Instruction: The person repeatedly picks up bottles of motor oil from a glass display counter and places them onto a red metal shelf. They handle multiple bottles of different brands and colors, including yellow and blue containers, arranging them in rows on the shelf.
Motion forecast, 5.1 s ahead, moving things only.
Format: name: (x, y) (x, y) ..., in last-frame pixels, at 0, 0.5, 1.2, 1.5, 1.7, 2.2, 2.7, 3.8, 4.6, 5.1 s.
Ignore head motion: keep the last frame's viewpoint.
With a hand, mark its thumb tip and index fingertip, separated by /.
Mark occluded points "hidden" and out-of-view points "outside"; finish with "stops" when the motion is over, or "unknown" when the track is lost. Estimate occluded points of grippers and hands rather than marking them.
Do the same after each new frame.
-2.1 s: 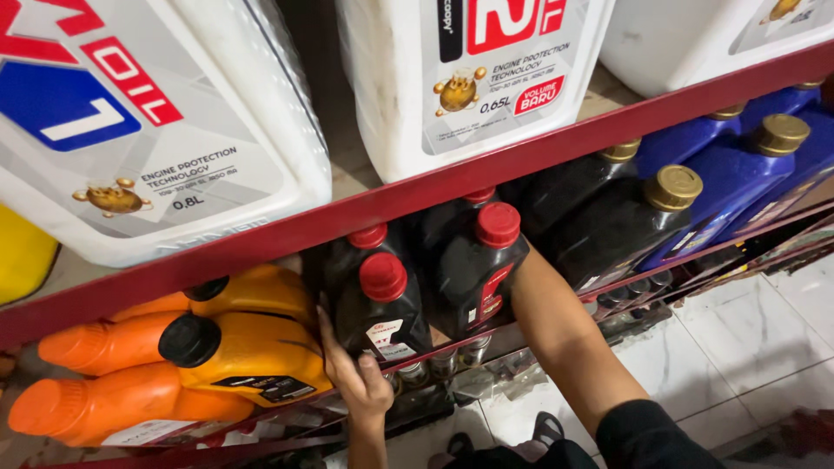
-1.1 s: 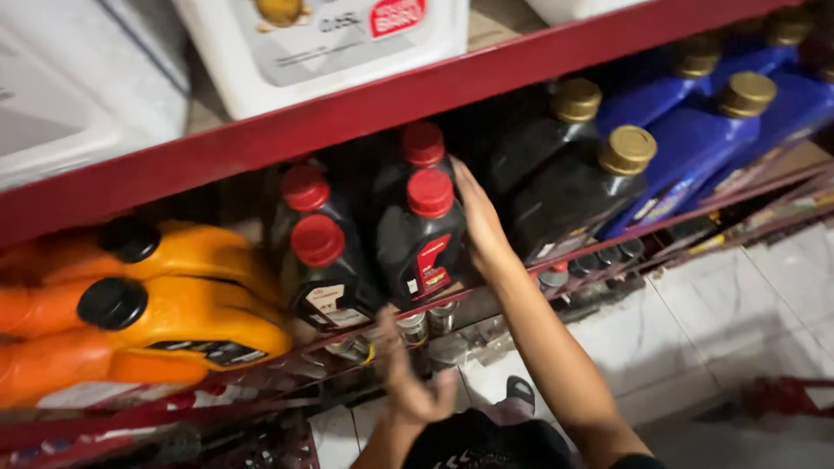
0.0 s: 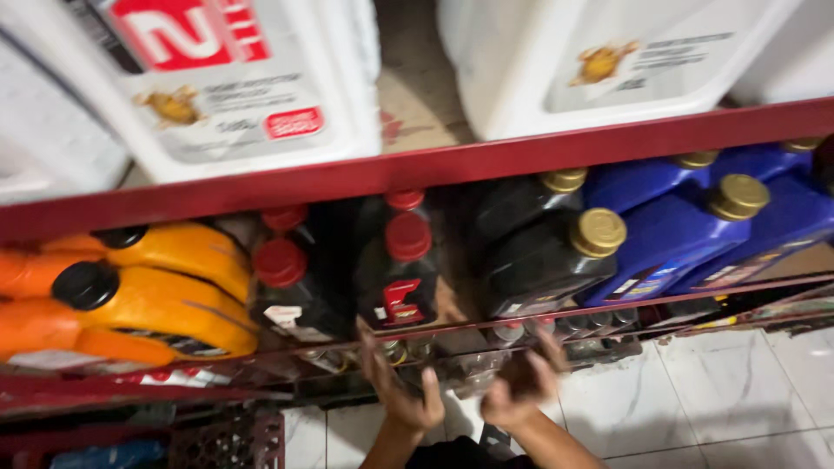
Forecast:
black oil bottle with gold cap: (550, 267) (546, 263) (541, 260) (536, 268) (524, 267) (506, 265) stops
black oil bottle with gold cap: (524, 205) (526, 197) (523, 195) (521, 202) (509, 201) (496, 199) stops
blue oil bottle with gold cap and blue label: (674, 244) (674, 244) (674, 244) (674, 244) (674, 244) (674, 244) (674, 244) (674, 244) (674, 244) (647, 233)
blue oil bottle with gold cap: (639, 185) (639, 185) (639, 185) (639, 185) (639, 185) (639, 185) (639, 185) (639, 185) (639, 185) (629, 171)
left hand: (432, 365)/(381, 338) (543, 307)/(474, 235) (529, 298)/(462, 238) (529, 306)/(463, 242) (533, 336)/(459, 273) (408, 350)/(354, 335) (417, 332)/(369, 320) (430, 327)/(383, 309) (612, 332)/(570, 270) (663, 277)/(586, 202)
right hand: (492, 365)/(528, 328) (580, 250)/(550, 245) (565, 196)/(540, 195) (543, 210)/(533, 202) (549, 208)/(539, 199) (533, 162)/(520, 152) (533, 90)/(519, 81) (522, 91)/(501, 82) (762, 205)/(792, 157) (725, 138)/(677, 144)

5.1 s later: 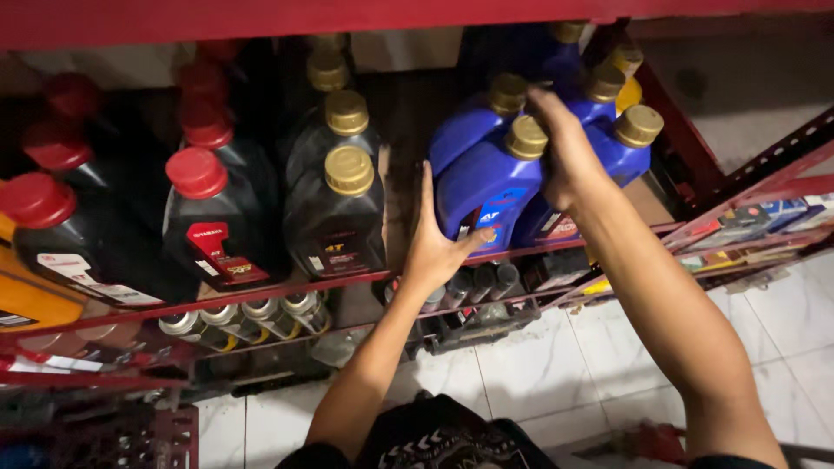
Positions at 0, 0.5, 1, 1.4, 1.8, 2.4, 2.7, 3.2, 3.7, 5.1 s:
blue oil bottle with gold cap and blue label: (490, 193) (469, 192) (437, 203) (432, 210) stops
blue oil bottle with gold cap: (469, 130) (450, 131) (418, 139) (404, 156) stops
blue oil bottle with gold cap and dark red label: (602, 169) (602, 169) (602, 169) (602, 169) (579, 187) (593, 172) (589, 175) (574, 174) (562, 178) (560, 175)
blue oil bottle with gold cap: (582, 107) (582, 107) (582, 107) (582, 107) (554, 123) (564, 114) (563, 119) (549, 125) (537, 132) (532, 129)
left hand: (494, 235)/(422, 162) (475, 221)/(412, 164) (446, 228)/(375, 176) (458, 323)/(407, 283) (556, 252)/(512, 193) (557, 195)/(519, 155) (552, 199)/(516, 160) (546, 213)/(503, 175) (544, 211)/(501, 171) (556, 209)/(501, 161)
right hand: (535, 91)/(502, 100) (512, 153)/(472, 160) (480, 170)/(447, 174) (575, 264)/(552, 226) (590, 181)/(562, 181) (577, 157)/(547, 157) (576, 158)/(546, 158) (562, 121)/(531, 123) (562, 79)/(534, 78) (536, 62)/(511, 62)

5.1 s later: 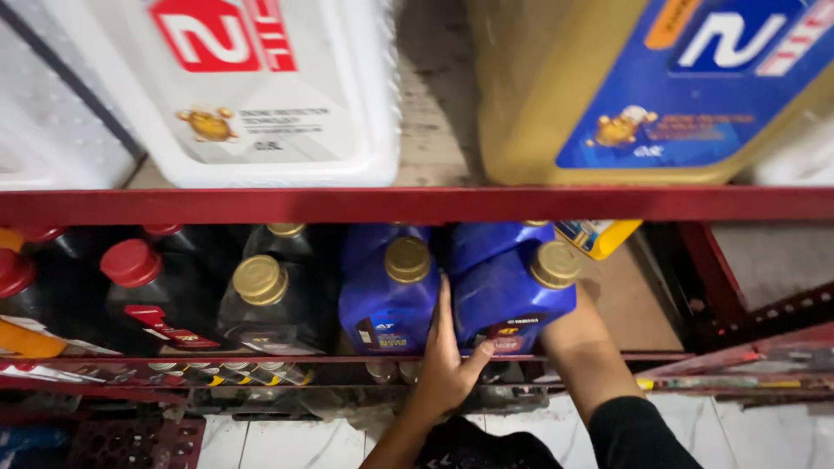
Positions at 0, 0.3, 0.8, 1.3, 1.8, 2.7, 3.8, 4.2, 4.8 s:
blue oil bottle with gold cap and dark red label: (513, 300) (512, 295) (517, 298) (679, 333) stops
blue oil bottle with gold cap: (495, 242) (494, 239) (510, 239) (651, 238) stops
yellow Shell oil bottle: (597, 236) (597, 236) (597, 236) (597, 236) (609, 277) (692, 372) stops
left hand: (489, 343)/(443, 279) (488, 341)/(446, 280) (492, 335)/(450, 279) (497, 346)/(447, 298) (520, 355)/(444, 308) (563, 468)/(552, 433) outside outside outside
right hand: (535, 160)/(512, 155) (537, 223)/(512, 219) (528, 281)/(504, 274) (579, 251)/(593, 230) (611, 289)/(620, 236) (645, 434)/(687, 372) outside outside outside

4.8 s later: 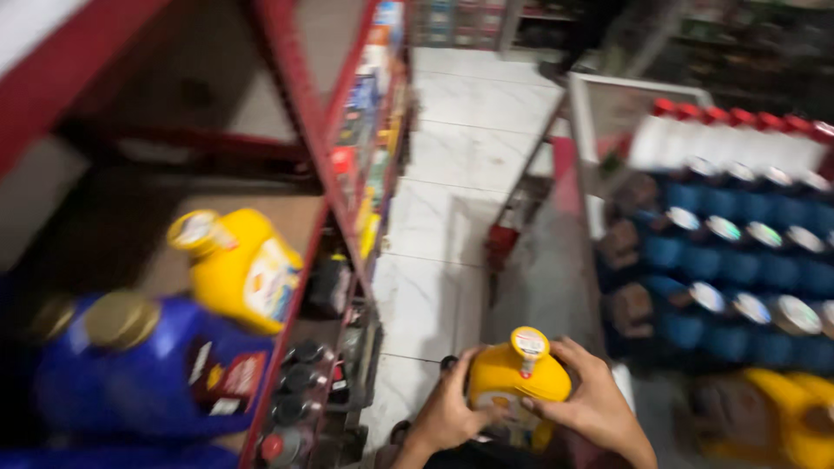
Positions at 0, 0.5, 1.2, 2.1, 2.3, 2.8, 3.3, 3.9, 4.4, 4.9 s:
yellow Shell oil bottle: (245, 270) (245, 270) (235, 218) (233, 225) (222, 221) (231, 227) (231, 227) (126, 232) (186, 149) (186, 149)
yellow Shell oil bottle: (517, 388) (348, 230) (271, 166) (270, 165) (259, 160) (186, 146) (239, 97) stops
left hand: (509, 411)/(490, 347) (338, 281)/(286, 259) (208, 179)/(170, 170) (198, 181)/(164, 170) (218, 182)/(140, 179) (356, 339)/(322, 344) (351, 389)/(313, 396) (353, 411)/(315, 421) (368, 405)/(331, 408) (435, 304)/(424, 286)
right hand: (532, 403)/(547, 347) (367, 237)/(377, 203) (253, 149)/(247, 120) (211, 123)/(216, 107) (203, 130)/(208, 94) (135, 116)/(126, 87) (191, 176)/(162, 134) (65, 218)/(32, 167) (129, 202)/(96, 152) (453, 227)/(446, 213)

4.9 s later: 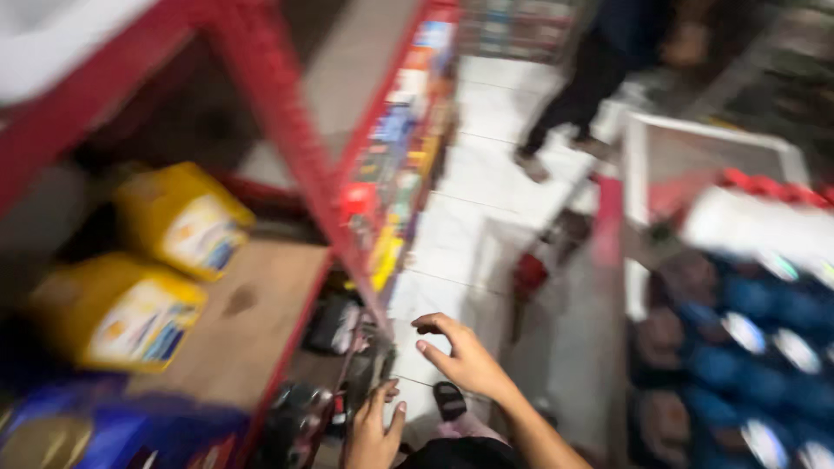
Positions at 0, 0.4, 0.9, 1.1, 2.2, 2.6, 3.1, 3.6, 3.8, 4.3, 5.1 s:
yellow Shell oil bottle: hidden outside outside outside (459, 420) (359, 332) (206, 269) (188, 269) (193, 276) (226, 220) (226, 220)
left hand: (402, 406)/(395, 382) (516, 413)/(521, 389) outside outside/(574, 453) (458, 433)/(444, 386) (350, 358)/(306, 336) (273, 294)/(188, 330) (274, 285)/(198, 311) (280, 287)/(206, 311) (436, 305)/(424, 277) (647, 413)/(661, 396)
right hand: (420, 347)/(417, 326) (628, 466)/(633, 450) outside outside (471, 439)/(489, 372) (385, 327)/(384, 267) (232, 276)/(195, 220) (234, 283)/(202, 229) (242, 288)/(217, 233) (473, 304)/(475, 278) outside

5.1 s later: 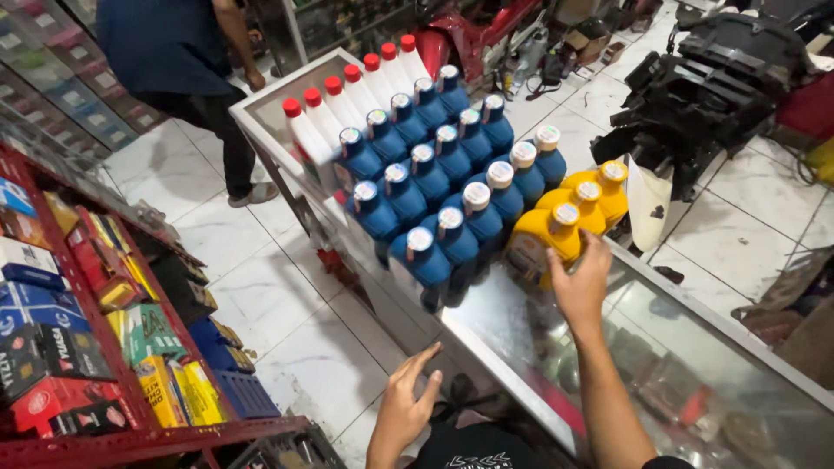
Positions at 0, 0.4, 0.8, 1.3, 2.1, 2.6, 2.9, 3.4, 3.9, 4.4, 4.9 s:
yellow Shell oil bottle: (545, 242) (539, 257) (506, 325) (319, 424) outside outside outside outside outside outside hidden
left hand: (438, 374)/(437, 347) (453, 361)/(445, 333) (446, 387)/(431, 355) (315, 465)/(278, 449) outside outside outside outside outside outside (337, 432)/(332, 413)
right hand: (553, 252)/(586, 233) (535, 272)/(566, 252) (522, 325)/(516, 294) (352, 414)/(324, 375) outside outside outside outside outside (264, 429)/(257, 422) (406, 329)/(405, 316)

